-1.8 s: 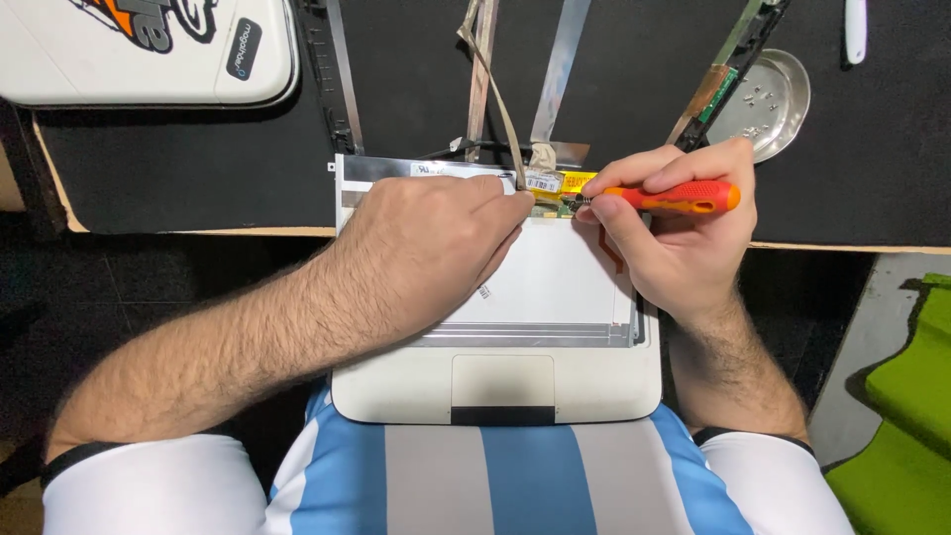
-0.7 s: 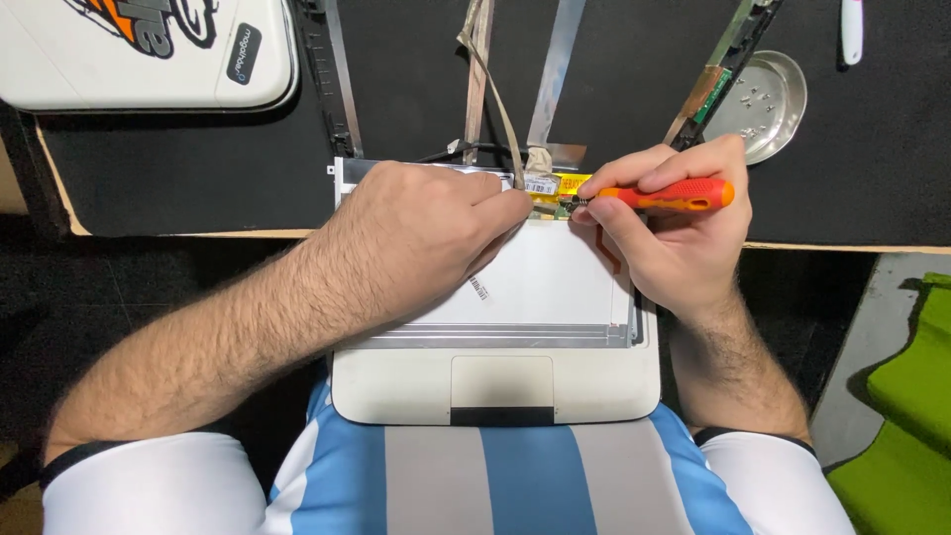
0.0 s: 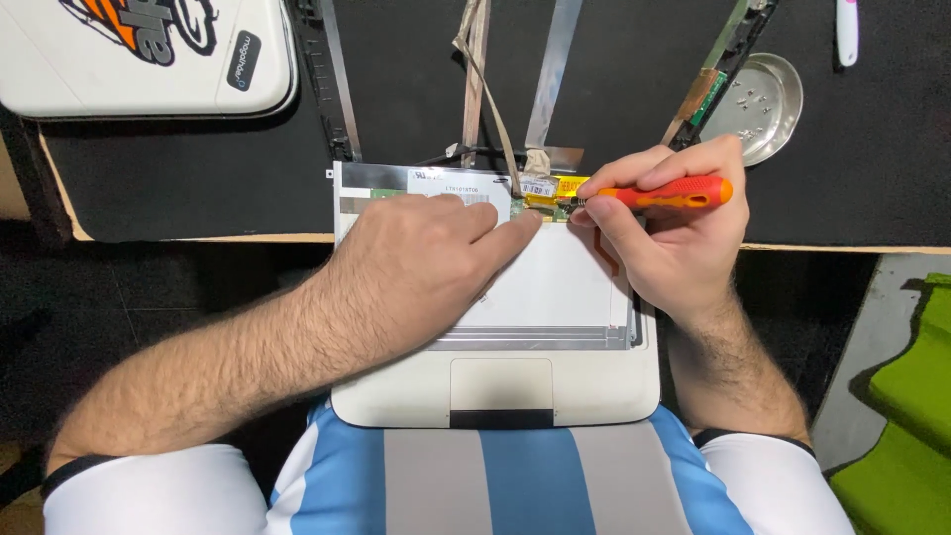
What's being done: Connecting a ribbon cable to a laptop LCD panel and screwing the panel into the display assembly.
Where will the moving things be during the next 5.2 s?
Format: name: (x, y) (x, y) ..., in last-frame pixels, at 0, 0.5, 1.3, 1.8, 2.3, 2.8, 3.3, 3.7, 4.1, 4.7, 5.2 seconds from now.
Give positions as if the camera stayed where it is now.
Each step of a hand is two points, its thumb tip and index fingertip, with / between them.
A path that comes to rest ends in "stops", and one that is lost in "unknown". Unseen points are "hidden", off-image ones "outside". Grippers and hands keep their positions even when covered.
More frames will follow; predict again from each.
orange-red screwdriver: (654, 196) (664, 194) (603, 234) (615, 221) (671, 204) (653, 212) (656, 201) (703, 199) (917, 176) (884, 164) (884, 164)
left hand: (486, 235)/(519, 220) (532, 276)/(533, 210) (499, 275)/(534, 214) (499, 274)/(532, 211) (533, 291)/(528, 206) (535, 293)/(524, 206) (535, 295)/(522, 212) (504, 294)/(498, 247) (360, 209)/(331, 247) (325, 187)/(314, 167) (342, 194)/(354, 195)
right hand: (595, 192)/(656, 176) (604, 194)/(663, 174) (552, 236)/(582, 227) (562, 225)/(592, 209) (622, 199)/(674, 183) (605, 208)/(656, 192) (611, 200)/(661, 184) (656, 206)/(727, 183) (910, 164)/(945, 205) (815, 197)/(822, 205) (623, 211)/(608, 216)

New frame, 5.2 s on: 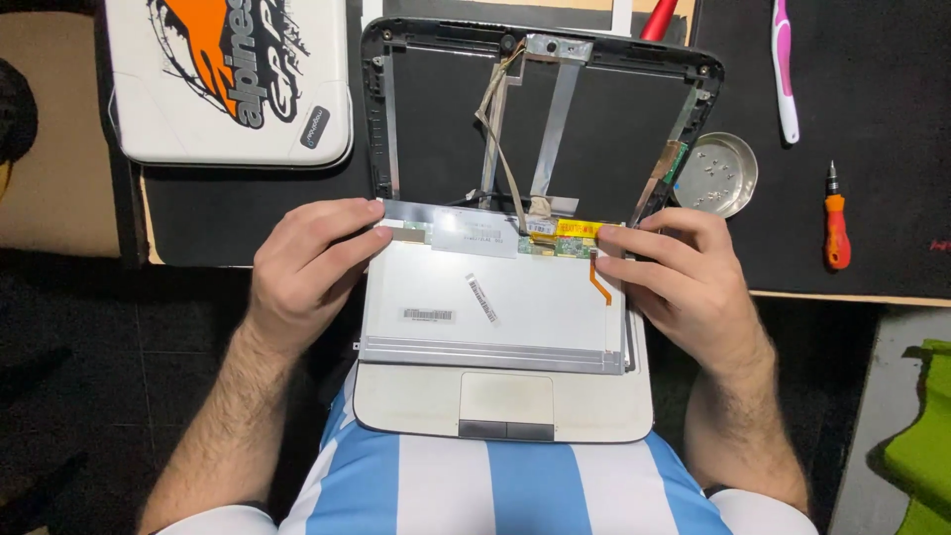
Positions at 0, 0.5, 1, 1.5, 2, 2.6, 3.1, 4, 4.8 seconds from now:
LCD panel: (496, 288) (511, 251) (524, 210) (527, 199) (552, 149) stops
left hand: (384, 235)/(394, 235) (356, 205)/(376, 208) (360, 193)/(370, 190) (361, 191)/(373, 184) (387, 230)/(355, 153) (388, 218)/(378, 159) stops
right hand: (613, 257)/(600, 260) (608, 274)/(604, 260) (572, 241)/(589, 195) (563, 233)/(571, 205) (591, 232)/(623, 181) (577, 218)/(610, 162) (586, 223)/(627, 155) (594, 225)/(650, 143) (578, 223)/(637, 148)

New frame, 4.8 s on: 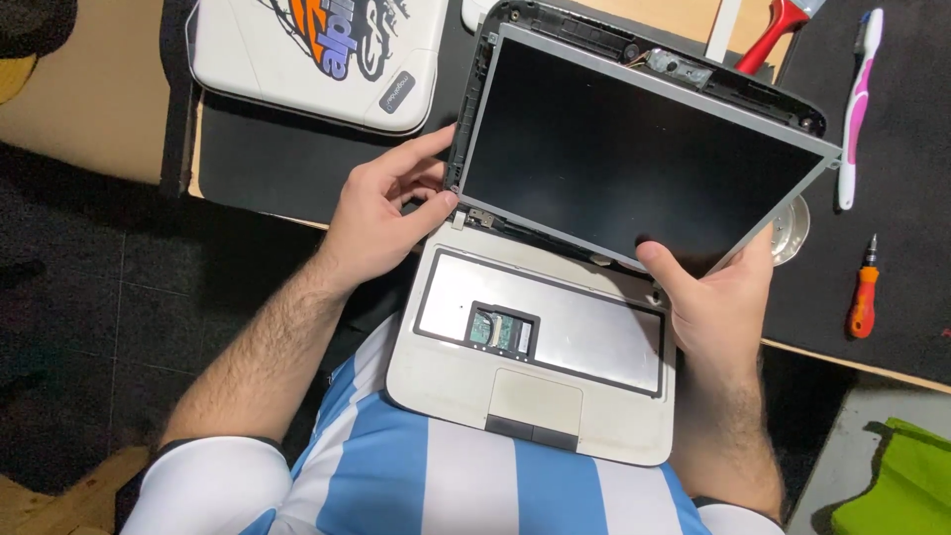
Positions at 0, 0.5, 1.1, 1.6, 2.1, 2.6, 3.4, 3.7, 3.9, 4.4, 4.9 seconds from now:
left hand: (450, 199)/(453, 128) (454, 192)/(450, 128) (453, 188)/(451, 123) (458, 190)/(455, 104) (451, 186)/(445, 103) (477, 202)/(462, 102) (479, 201)/(464, 90) (463, 204)/(462, 91) (454, 202)/(461, 90) (515, 218)/(453, 60) (514, 218)/(452, 58)
right hand: (639, 240)/(715, 179) (659, 233)/(804, 176) (714, 232)/(780, 183) (711, 246)/(786, 167) (700, 254)/(796, 158) (694, 257)/(808, 162) (693, 257)/(792, 168) (692, 258)/(791, 168) (694, 256)/(787, 168) (707, 254)/(817, 184) (603, 292)/(588, 250)

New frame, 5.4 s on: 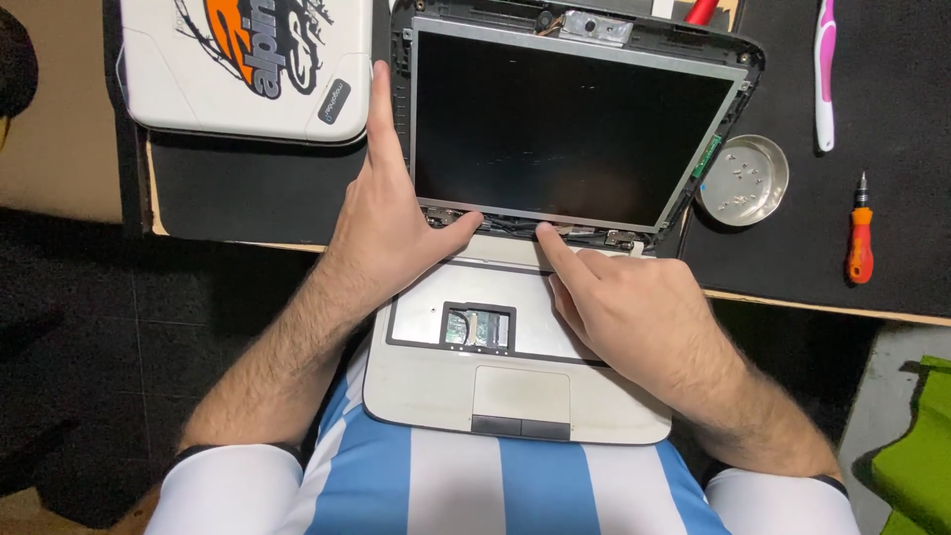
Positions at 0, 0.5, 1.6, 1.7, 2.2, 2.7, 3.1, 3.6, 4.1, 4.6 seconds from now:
left hand: (481, 214)/(379, 65) (479, 214)/(381, 66) (522, 217)/(510, 63) (519, 216)/(510, 63) (512, 215)/(504, 68) (464, 173)/(397, 65) (403, 202)/(393, 133) (468, 216)/(390, 90) (466, 217)/(394, 85) (406, 199)/(414, 143)
right hand: (559, 284)/(549, 228) (515, 299)/(529, 224) (495, 334)/(527, 225) (499, 336)/(533, 227) (517, 340)/(559, 228) (600, 302)/(599, 248) (656, 258)/(718, 183) (646, 253)/(713, 179) (650, 250)/(715, 176) (664, 237)/(722, 172)

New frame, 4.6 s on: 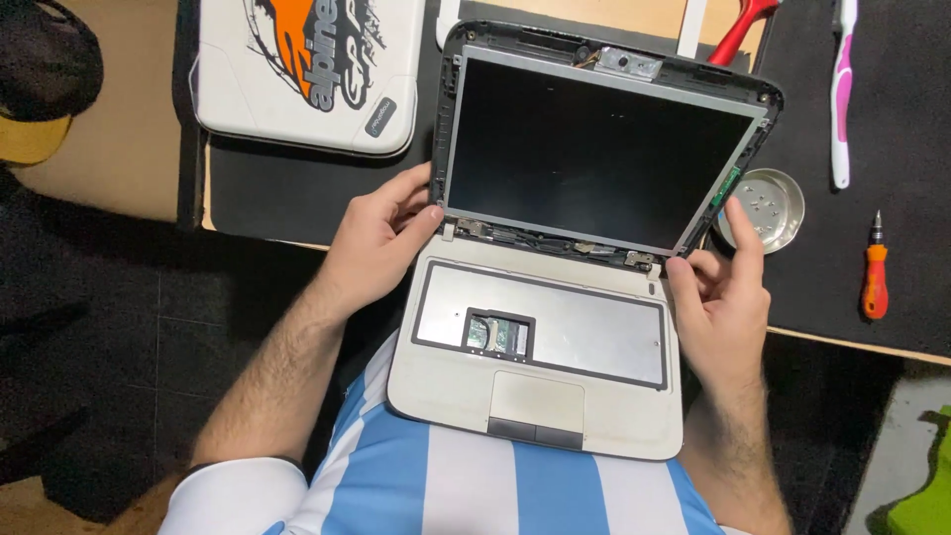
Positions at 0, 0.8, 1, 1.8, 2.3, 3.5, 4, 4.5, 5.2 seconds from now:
orange-red screwdriver: (875, 272) (875, 272) (875, 272) (875, 272) (882, 267) (828, 233) (752, 229) (748, 226) (745, 235)
LCD panel: (587, 156) (566, 232) (556, 242) (570, 227) (587, 248) (568, 246) (560, 246) (553, 251) (560, 243)
white laptop with open lid: (545, 285) (537, 350) (534, 348) (532, 333) (533, 331) (519, 326) stops
tiny silver screw: hidden hidden hidden hidden hidden (757, 225) (689, 199) (683, 197) (677, 207)
left hand: (437, 209)/(449, 159) (433, 283)/(444, 236) (431, 286)/(435, 246) (455, 248)/(441, 181) (661, 211)/(697, 165) (651, 211)/(650, 211) (646, 220)/(644, 209) (649, 214)/(647, 206) (664, 206)/(670, 189)
right hand: (679, 261)/(738, 202) (670, 320)/(703, 258) (657, 327)/(680, 273) (651, 314)/(676, 257) (875, 270)/(886, 272) (829, 212)/(825, 227) (758, 212)/(783, 221) (752, 209)/(772, 220) (756, 220)/(775, 231)

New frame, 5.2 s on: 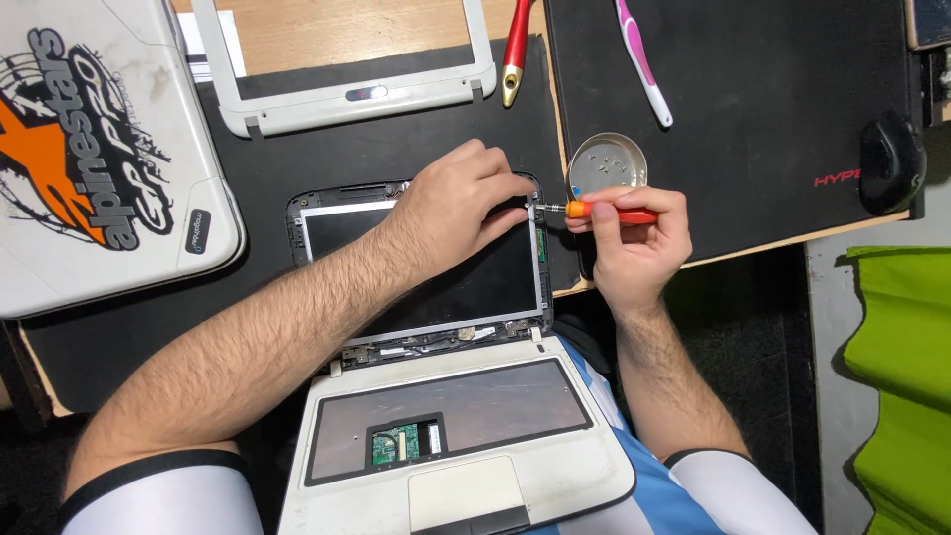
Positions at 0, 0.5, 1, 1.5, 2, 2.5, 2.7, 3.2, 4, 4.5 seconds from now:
orange-red screwdriver: (600, 213) (597, 213) (597, 213) (603, 202) (598, 199) (568, 174) (571, 182) (561, 175) (562, 178) (698, 165)
right hand: (602, 197)/(624, 200) (598, 200)/(618, 201) (596, 199)/(616, 203) (605, 183)/(622, 189) (595, 182)/(611, 187) (554, 178)/(570, 132) (541, 177)/(579, 166) (553, 177)/(575, 148) (550, 182)/(580, 166) (681, 160)/(770, 143)

